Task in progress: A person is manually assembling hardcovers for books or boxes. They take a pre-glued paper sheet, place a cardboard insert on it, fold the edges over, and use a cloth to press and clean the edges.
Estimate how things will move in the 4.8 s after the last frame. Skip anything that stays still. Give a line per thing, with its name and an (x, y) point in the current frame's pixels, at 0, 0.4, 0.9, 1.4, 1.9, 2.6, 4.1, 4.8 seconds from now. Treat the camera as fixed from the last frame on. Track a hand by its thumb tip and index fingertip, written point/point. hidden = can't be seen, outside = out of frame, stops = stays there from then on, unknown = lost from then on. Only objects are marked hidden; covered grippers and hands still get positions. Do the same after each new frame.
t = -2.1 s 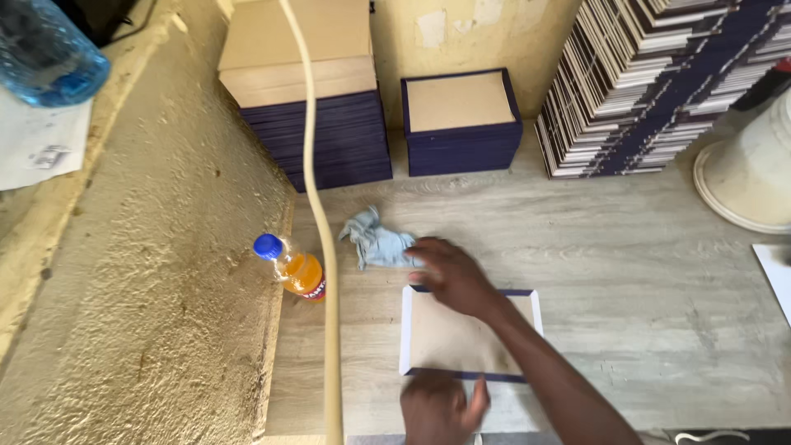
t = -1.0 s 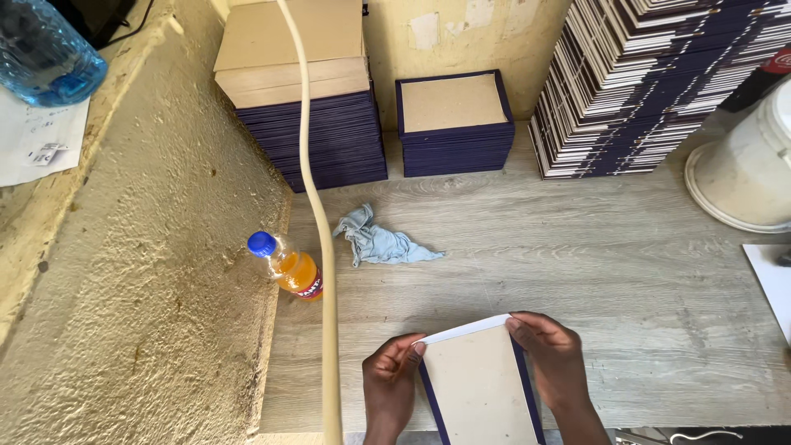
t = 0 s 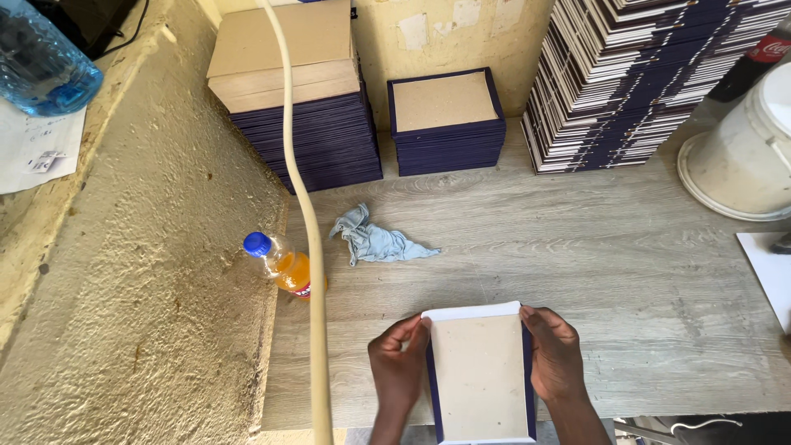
cardboard cover with navy paper: (480, 375) (485, 375) (483, 388) (462, 350) (457, 369) (459, 369) (464, 381) (479, 372)
light blue cloth: (377, 240) (377, 240) (377, 240) (377, 240) (377, 240) (439, 261) (368, 220) (368, 220)
left hand: (428, 329)/(426, 319) (436, 330)/(445, 324) (438, 342)/(449, 345) (416, 293)/(419, 292) (448, 326)/(435, 293) (446, 331)/(441, 306) (466, 441)/(438, 399) (422, 344)/(432, 332)
right hand: (528, 321)/(524, 320) (538, 317)/(536, 320) (531, 332)/(546, 356) (464, 306)/(476, 287) (454, 328)/(479, 333) (469, 311)/(471, 319) (479, 352)/(462, 342) (509, 315)/(505, 300)

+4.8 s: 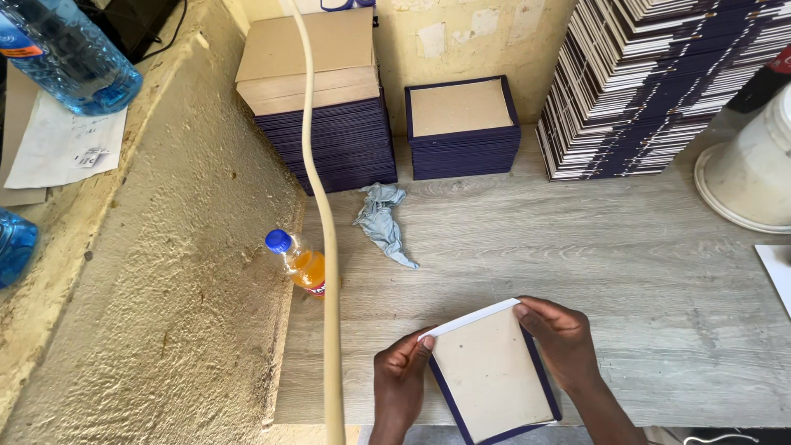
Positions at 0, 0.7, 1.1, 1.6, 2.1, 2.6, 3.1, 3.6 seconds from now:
cardboard cover with navy paper: (489, 375) (473, 383) (481, 381) (482, 376) (475, 364) (470, 362) (471, 368) (472, 371)
light blue cloth: (383, 222) (383, 222) (383, 222) (383, 222) (383, 222) (383, 222) (403, 246) (451, 273)
left hand: (433, 344)/(444, 333) (427, 336)/(428, 331) (428, 338)/(435, 334) (429, 326)/(441, 312) (431, 308)/(436, 307) (458, 321)/(449, 293) (454, 330)/(449, 310) (451, 332)/(449, 313)
right hand: (520, 319)/(517, 304) (522, 334)/(513, 336) (529, 329)/(529, 329) (537, 326)/(536, 332) (500, 305)/(500, 302) (470, 330)/(482, 322) (428, 295)/(428, 294) (493, 318)/(493, 324)

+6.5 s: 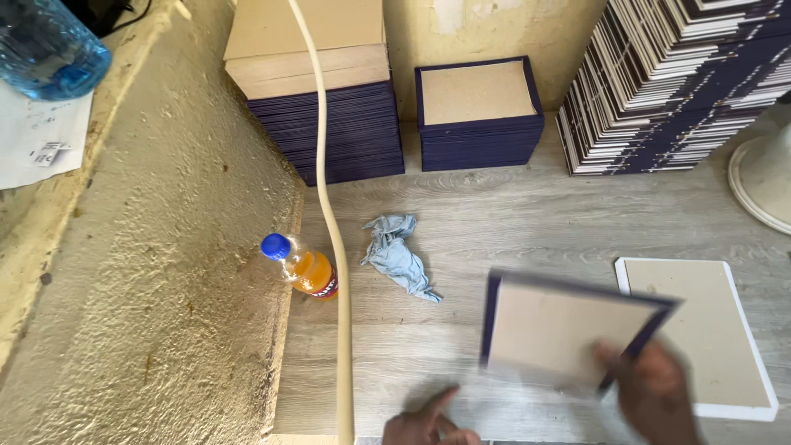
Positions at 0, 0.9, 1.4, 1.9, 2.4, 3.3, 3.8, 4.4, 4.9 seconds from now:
cardboard cover with navy paper: (566, 331) (487, 90) stops
cardboard cover with navy paper: (700, 336) (700, 336) (700, 336) (688, 341) (650, 420) (481, 354) stops
left hand: (477, 439)/(461, 390) (451, 383)/(450, 390) (505, 381)/(500, 380) outside/(676, 417) (485, 373)/(503, 378) (449, 321)/(427, 308) (448, 347)/(452, 317) (465, 345)/(460, 319) (465, 341)/(458, 316)
right hand: (603, 356)/(600, 348) (482, 132)/(446, 105) (530, 229)/(537, 187) (736, 380)/(764, 383) outside/(710, 421) (517, 320)/(532, 312) (462, 330)/(463, 322) (476, 353)/(469, 331) (440, 288)/(409, 276)

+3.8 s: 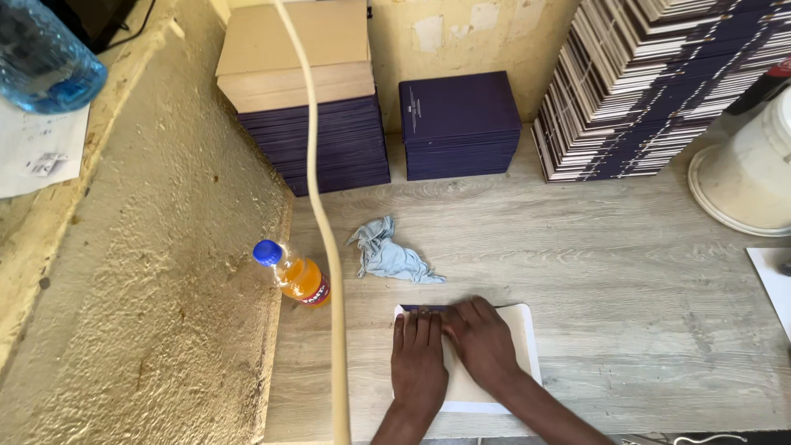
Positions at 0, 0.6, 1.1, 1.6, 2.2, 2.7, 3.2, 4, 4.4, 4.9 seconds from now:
cardboard cover with navy paper: (466, 357) (466, 360) (469, 359) (469, 361) (467, 359) (465, 359) (481, 413) (468, 349) stops
light blue cloth: (389, 255) (389, 255) (383, 253) (471, 274) (475, 279) (433, 247) (511, 193) stops
left hand: (434, 349)/(436, 320) (450, 346)/(445, 322) (450, 343)/(442, 319) (448, 342)/(446, 313) (447, 341)/(445, 318) (496, 428)/outside outside (425, 327)/(436, 314) (453, 339)/(453, 310) (445, 341)/(445, 306)
right hand: (446, 332)/(448, 324) (460, 354)/(453, 333) (424, 292)/(394, 281) (491, 321)/(499, 325) (503, 322)/(500, 322) (446, 274)/(456, 283) (494, 312)/(479, 277) (450, 332)/(461, 309) (457, 344)/(456, 326) (484, 358)/(500, 330)

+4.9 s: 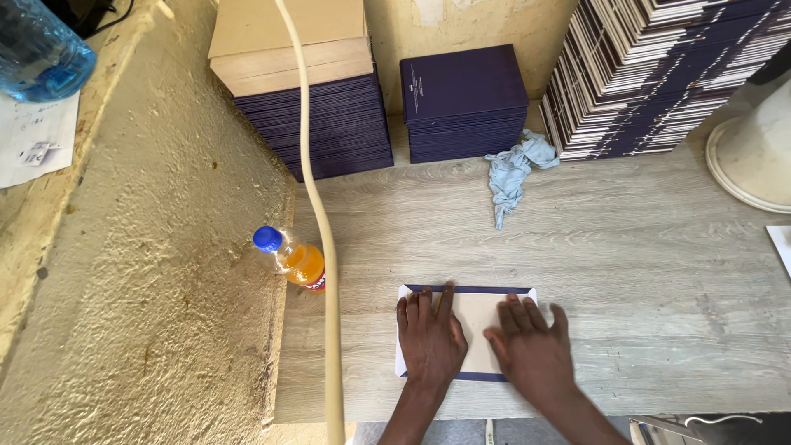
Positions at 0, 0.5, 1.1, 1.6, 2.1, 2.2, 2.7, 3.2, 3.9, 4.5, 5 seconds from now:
cardboard cover with navy paper: (470, 333) (471, 332) (472, 333) (468, 333) (474, 387) (473, 382) (485, 384) (482, 388) (499, 391) (484, 371) (466, 361)
light blue cloth: (514, 172) (456, 259) (470, 237) (402, 232) (391, 231) stops
left hand: (450, 323)/(449, 288) (449, 324)/(455, 293) (450, 323)/(450, 290) (480, 353)/(459, 383) (477, 444)/(475, 412) (450, 398)/(445, 362) (429, 347)/(428, 336) (429, 352)/(424, 339) (440, 345)/(460, 339) (428, 312)/(440, 306) (417, 309)/(425, 298)
right hand: (489, 338)/(505, 310) (472, 310)/(479, 308) (477, 290)/(479, 285) (403, 296)/(396, 259) (499, 328)/(495, 348) (503, 324)/(489, 319) (507, 323)/(511, 317) (519, 326)/(513, 325) (551, 326)/(546, 327) (509, 305)/(507, 302) (468, 319)/(482, 294)

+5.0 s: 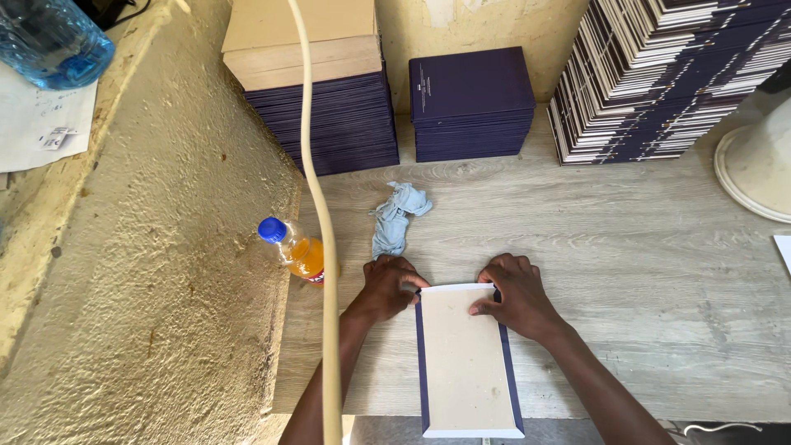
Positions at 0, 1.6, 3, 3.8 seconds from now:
cardboard cover with navy paper: (466, 360) (460, 379) (480, 396) (488, 366)
light blue cloth: (395, 219) (478, 276) (386, 212) (386, 212)
left hand: (419, 307)/(427, 295) (452, 342)/(456, 317) unknown
right hand: (469, 318)/(484, 294) (491, 323)/(489, 332) (510, 345)/(482, 341) (531, 320)/(512, 306)

